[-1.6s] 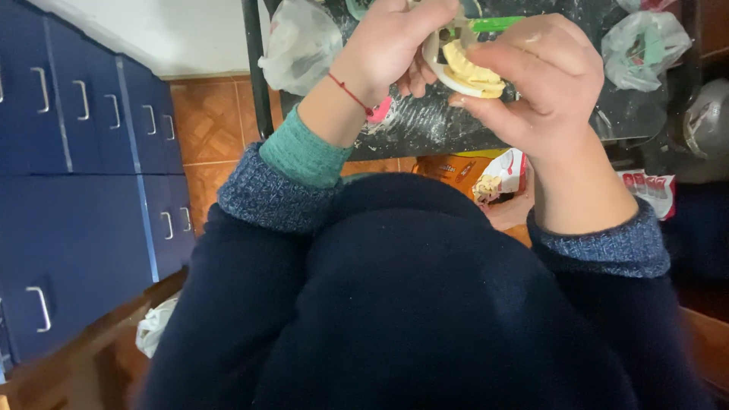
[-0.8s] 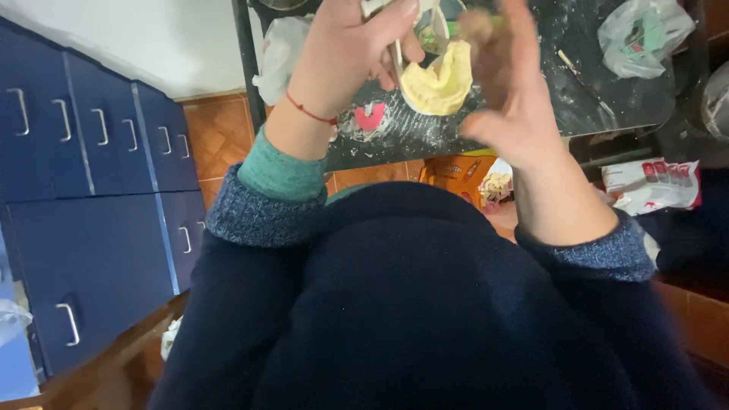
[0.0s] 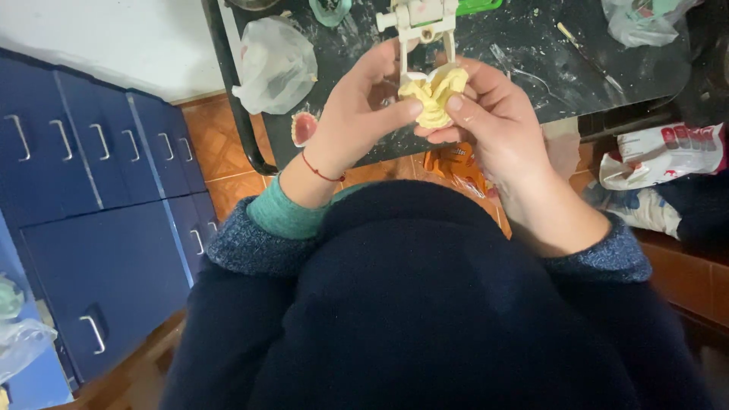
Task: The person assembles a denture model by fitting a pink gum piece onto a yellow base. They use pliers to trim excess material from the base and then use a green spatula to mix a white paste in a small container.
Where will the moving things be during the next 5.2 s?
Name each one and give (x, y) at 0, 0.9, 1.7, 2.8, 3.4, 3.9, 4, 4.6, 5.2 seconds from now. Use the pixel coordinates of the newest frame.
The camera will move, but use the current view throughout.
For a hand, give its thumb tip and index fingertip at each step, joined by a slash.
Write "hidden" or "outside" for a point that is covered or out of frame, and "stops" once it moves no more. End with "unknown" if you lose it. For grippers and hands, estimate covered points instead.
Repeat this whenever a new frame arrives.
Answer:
yellow dental cast on white articulator: (433, 91) (429, 92) (423, 95) (415, 97) (411, 84) (455, 78) (447, 86) (451, 97) (483, 105)
upper denture on white cast: (304, 128) (304, 128) (304, 128) (304, 128) (304, 128) (304, 128) (297, 131) (320, 98) (622, 106)
left hand: (418, 110)/(415, 40) (413, 105)/(410, 76) (411, 107)/(410, 43) (397, 89)/(409, 52) (360, 39)/(393, 58) (300, 120)/(279, 120) (313, 131)/(287, 121) (324, 95)/(323, 84) (471, 95)/(519, 17)
right hand: (453, 96)/(438, 64) (446, 96)/(435, 73) (442, 98)/(432, 74) (412, 143)/(420, 49) (415, 120)/(422, 49) (455, 120)/(463, 27) (447, 124)/(452, 36) (453, 140)/(464, 55) (462, 133)/(505, 54)

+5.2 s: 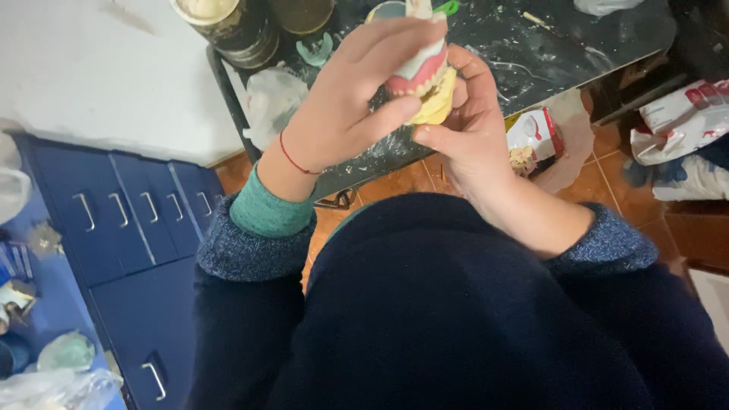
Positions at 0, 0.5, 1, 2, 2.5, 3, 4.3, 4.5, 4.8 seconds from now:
yellow dental cast on white articulator: (433, 105) (433, 103) (418, 106) (421, 113) (422, 111) (423, 110) (433, 112) (429, 111) (426, 115)
upper denture on white cast: (418, 72) (435, 71) (408, 75) (411, 82) (438, 76) (440, 73) (417, 89) stops
left hand: (407, 98)/(421, 26) (408, 102)/(436, 35) (413, 136)/(412, 44) (396, 105)/(412, 62) (389, 113)/(409, 65) (389, 107)/(406, 60) (421, 124)/(434, 45) (421, 123)/(432, 49) (434, 142)/(437, 48)
right hand: (417, 132)/(444, 58) (416, 131)/(448, 54) (421, 128)/(435, 58) (419, 138)/(441, 70) (413, 145)/(455, 83) (414, 144)/(452, 83) (460, 124)/(444, 65) (457, 119)/(445, 63) (462, 116)/(451, 69)

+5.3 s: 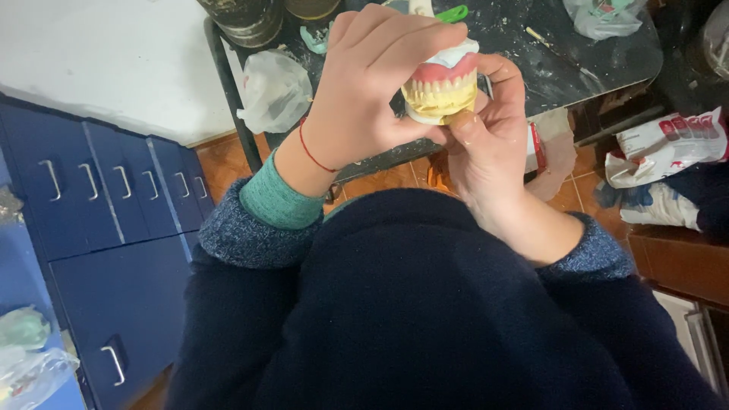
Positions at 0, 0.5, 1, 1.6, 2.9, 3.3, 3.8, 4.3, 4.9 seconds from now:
yellow dental cast on white articulator: (440, 104) (441, 102) (444, 99) (446, 104) (427, 113) (451, 126) (455, 133) (472, 135) (502, 121)
upper denture on white cast: (444, 67) (460, 65) (482, 62) (480, 66) (365, 84) (306, 138) hidden hidden (302, 134)
pink horseshoe-shaped gum piece: (350, 134) (350, 134) (350, 134) (350, 134) (350, 134) (350, 134) (350, 134) (355, 133) (428, 104)
left hand: (445, 128)/(457, 33) (441, 108)/(455, 35) (434, 109)/(449, 39) (424, 106)/(432, 53) (368, 81)/(372, 77) (314, 133)/(308, 134) (312, 127)/(310, 118) (358, 134)/(359, 133) (403, 116)/(431, 100)
right hand: (464, 116)/(476, 67) (454, 124)/(480, 72) (445, 124)/(482, 72) (434, 134)/(480, 81) (440, 135)/(457, 93) (469, 149)/(473, 105) (477, 164)/(480, 111) (496, 166)/(502, 114) (524, 161)/(538, 102)

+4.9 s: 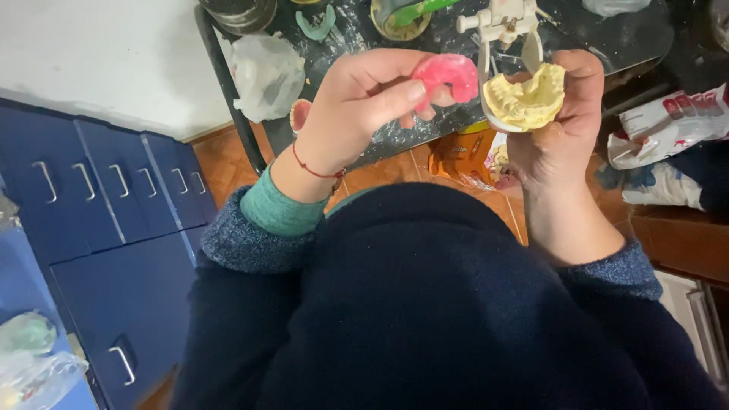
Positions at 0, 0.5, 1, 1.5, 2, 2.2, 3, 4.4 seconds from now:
yellow dental cast on white articulator: (522, 92) (521, 92) (516, 96) (503, 101) (475, 110) (486, 114) (485, 93) (499, 94)
pink horseshoe-shaped gum piece: (445, 75) (455, 79) (464, 96) (433, 103) (495, 55) (491, 86) (511, 69) (527, 72)
left hand: (420, 88)/(449, 70) (437, 105)/(452, 73) (431, 129)/(443, 124) (430, 121)/(423, 111) (482, 77)/outside (469, 95)/(504, 55) (490, 84)/(510, 59) (506, 110)/(528, 68)
right hand: (547, 133)/(559, 70) (549, 132)/(558, 69) (539, 138)/(553, 74) (526, 140)/(539, 77) (492, 137)/(511, 76) (491, 139)/(511, 78) (504, 112)/(506, 63) (522, 112)/(528, 59)

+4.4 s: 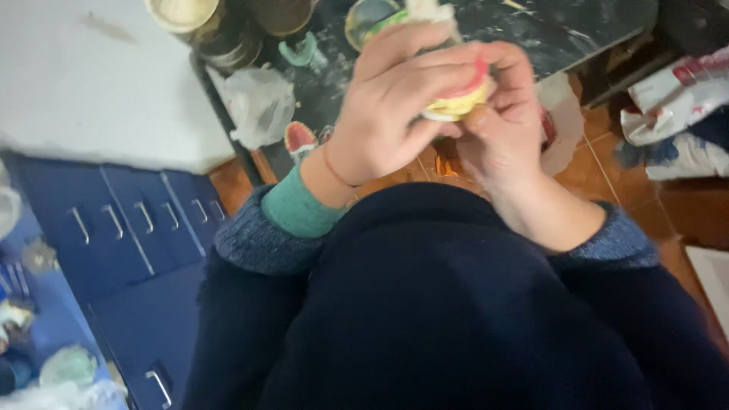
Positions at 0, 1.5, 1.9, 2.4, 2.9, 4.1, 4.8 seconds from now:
yellow dental cast on white articulator: (456, 100) (438, 111) (457, 117) (451, 119) (427, 125) (409, 127) (325, 140)
upper denture on white cast: (300, 139) (380, 54) (453, 89) (463, 94) (431, 99) (407, 93) (310, 107)
pink horseshoe-shaped gum piece: (472, 77) (439, 102) (454, 112) (452, 113) (429, 117) (409, 115) (321, 127)
left hand: (463, 115)/(469, 75) (355, 67)/(375, 25) (447, 125)/(467, 70) (456, 161)/(485, 53) (454, 142)/(449, 60) (411, 127)/(408, 63) (339, 143)/(279, 83)
right hand: (477, 115)/(480, 62) (458, 136)/(466, 74) (462, 137)/(481, 78) (474, 133)/(474, 82) (453, 139)/(448, 88) (413, 150)/(421, 62) (421, 95)/(453, 7)

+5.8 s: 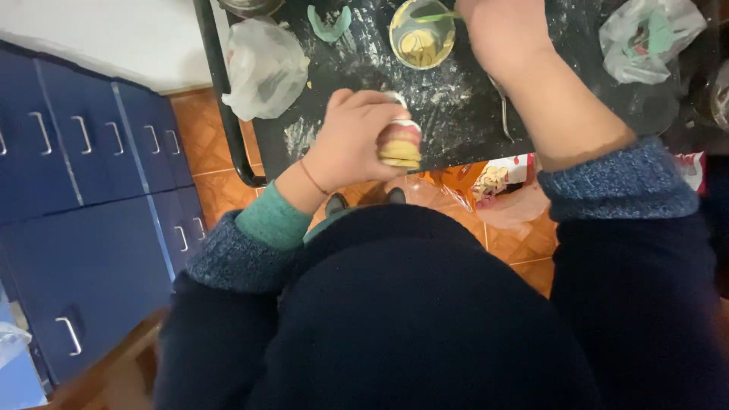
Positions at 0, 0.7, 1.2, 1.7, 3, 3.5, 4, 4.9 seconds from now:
yellow dental cast on white articulator: (400, 150) (418, 142) (418, 142) (431, 120) (426, 120) (420, 116) (404, 106) (416, 201)
upper denture on white cast: (400, 126) (417, 121) (417, 122) (429, 83) (414, 76) (410, 74) (394, 64) (413, 166)
pink horseshoe-shaped gum piece: hidden hidden hidden (431, 103) (423, 103) (418, 99) (400, 88) hidden
green plastic spoon spatula: (442, 17) (435, 49) (436, 54) (531, 117) (501, 137) (499, 128) (509, 131) (495, 165)
left hand: (402, 166)/(404, 116) (417, 159)/(424, 123) (412, 159)/(420, 121) (439, 135)/(428, 59) (431, 115)/(398, 58) (428, 117)/(387, 49) (417, 109)/(374, 37) (410, 179)/(427, 184)
right hand: (476, 15)/(473, 12) (462, 51)/(462, 50) (448, 53)/(459, 42) (533, 131)/(536, 111) (512, 160)/(517, 141) (520, 152)/(521, 128) (531, 147)/(536, 126) (514, 146)/(473, 73)

